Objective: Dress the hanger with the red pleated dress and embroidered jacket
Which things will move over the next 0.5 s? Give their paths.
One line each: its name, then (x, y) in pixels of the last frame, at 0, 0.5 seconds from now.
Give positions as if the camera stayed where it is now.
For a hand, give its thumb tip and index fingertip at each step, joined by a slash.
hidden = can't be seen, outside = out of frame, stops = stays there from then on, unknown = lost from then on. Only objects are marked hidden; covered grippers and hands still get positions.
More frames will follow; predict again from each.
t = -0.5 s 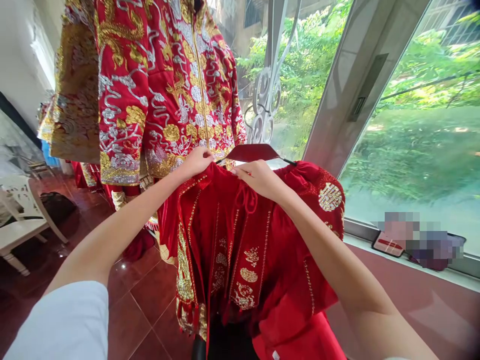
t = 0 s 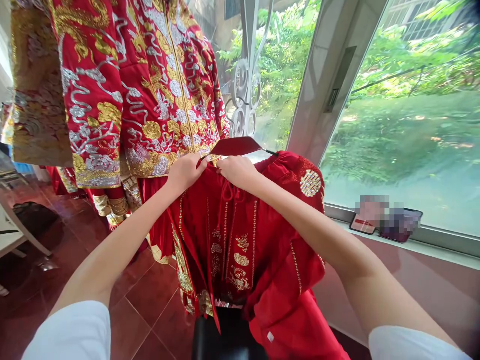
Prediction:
right hand: (226, 169)/(226, 172) (267, 161)/(260, 164)

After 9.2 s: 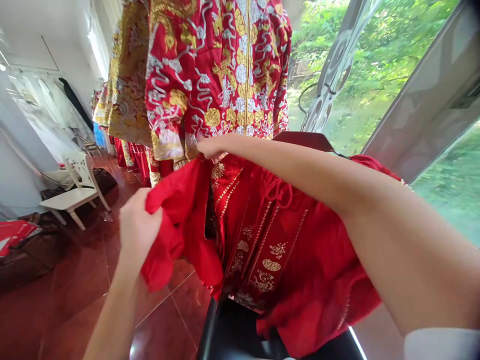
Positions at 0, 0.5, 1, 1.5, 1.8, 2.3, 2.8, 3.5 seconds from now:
red pleated dress: (281, 250) (281, 250) (281, 250) (281, 250) (281, 250) (327, 248) (325, 257) (327, 261)
red jacket with gold embroidery: (180, 215) (191, 210) (219, 171) (236, 224) (242, 216) (243, 221) (242, 223) (240, 227)
left hand: (151, 203)/(153, 194) (191, 188)/(189, 185) (231, 155)/(221, 152) (276, 166)/(272, 158) (280, 150)/(284, 136) (281, 160)/(288, 156) (282, 156)/(284, 158) (289, 160)/(284, 168)

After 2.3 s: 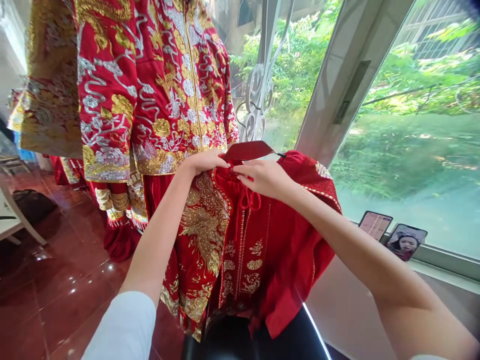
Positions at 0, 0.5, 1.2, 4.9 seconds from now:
red pleated dress: (263, 245) (266, 253) (265, 256) (255, 241)
red jacket with gold embroidery: (201, 232) (200, 234) (198, 240) (199, 198)
left hand: (227, 170)/(235, 166) (228, 167)/(231, 168) (235, 170)/(232, 177) (268, 130)/(273, 132)
right hand: (240, 173)/(231, 172) (243, 173)/(243, 182) (267, 154)/(263, 157) (309, 132)/(311, 141)

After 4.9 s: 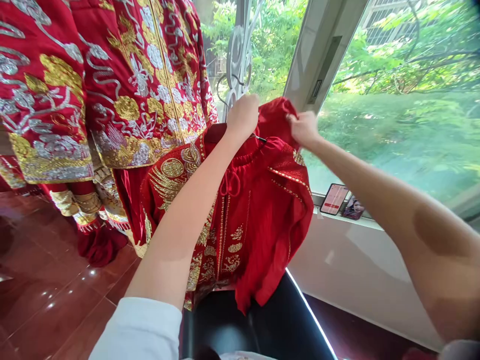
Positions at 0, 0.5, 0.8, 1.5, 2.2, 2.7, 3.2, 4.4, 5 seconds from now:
red pleated dress: (244, 225) (244, 225) (251, 236) (241, 256) stops
red jacket with gold embroidery: (184, 190) (186, 184) (190, 195) (205, 202) (223, 210) (231, 212) (227, 214) (230, 205) (231, 218)
left hand: (251, 111)/(256, 113) (255, 108)/(260, 110) (304, 152)/(302, 145) unknown
right hand: (288, 113)/(291, 122) (298, 154)/(298, 150) (316, 155)/(317, 156) (279, 201)/(269, 185) (284, 143)/(279, 157) (294, 151)/(285, 149) (308, 148)/(293, 167) (276, 165)/(284, 150) (248, 274)/(245, 250)

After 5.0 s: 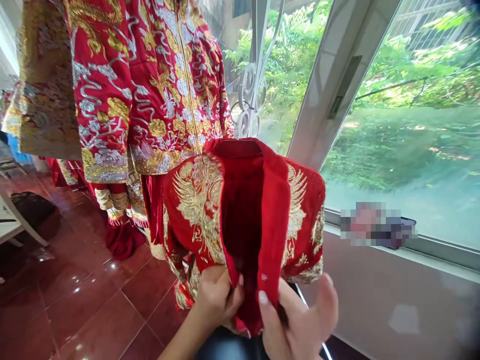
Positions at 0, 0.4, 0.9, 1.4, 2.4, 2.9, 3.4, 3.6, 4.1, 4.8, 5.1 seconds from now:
red jacket with gold embroidery: (236, 225) (238, 212) (234, 205) (234, 205) (235, 203) (235, 204) (235, 204) (236, 204) (235, 206) (233, 206) (231, 211)
left hand: (236, 276)/(234, 284) (234, 242)/(236, 241) (202, 283)/(203, 286) unknown
right hand: (247, 280)/(245, 256) (230, 226)/(238, 208) (264, 278)/(268, 274) (255, 300)/(254, 293) (236, 301)/(240, 292) (235, 299)/(239, 293) (233, 297)/(235, 298) (237, 300)/(238, 301) (228, 300)/(231, 311) (225, 292)/(227, 291) (224, 269)/(224, 272)

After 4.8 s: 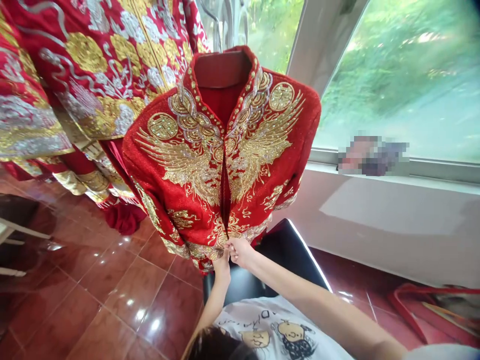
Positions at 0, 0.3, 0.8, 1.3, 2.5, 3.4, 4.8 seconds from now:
red jacket with gold embroidery: (223, 165) (223, 169) (222, 171) (226, 176) (228, 179) (229, 174) (316, 178)
left hand: (230, 245)/(223, 243) (231, 246)/(225, 243) (231, 242)/(222, 238) (235, 261)/(233, 261) (194, 123)/(190, 123) (223, 127)/(205, 136) (152, 136)/(155, 142)
right hand: (228, 246)/(230, 244) (224, 227)/(225, 230) (224, 153)/(225, 151) (299, 100)/(304, 78) (225, 123)/(222, 135) (226, 175)/(227, 186) unknown

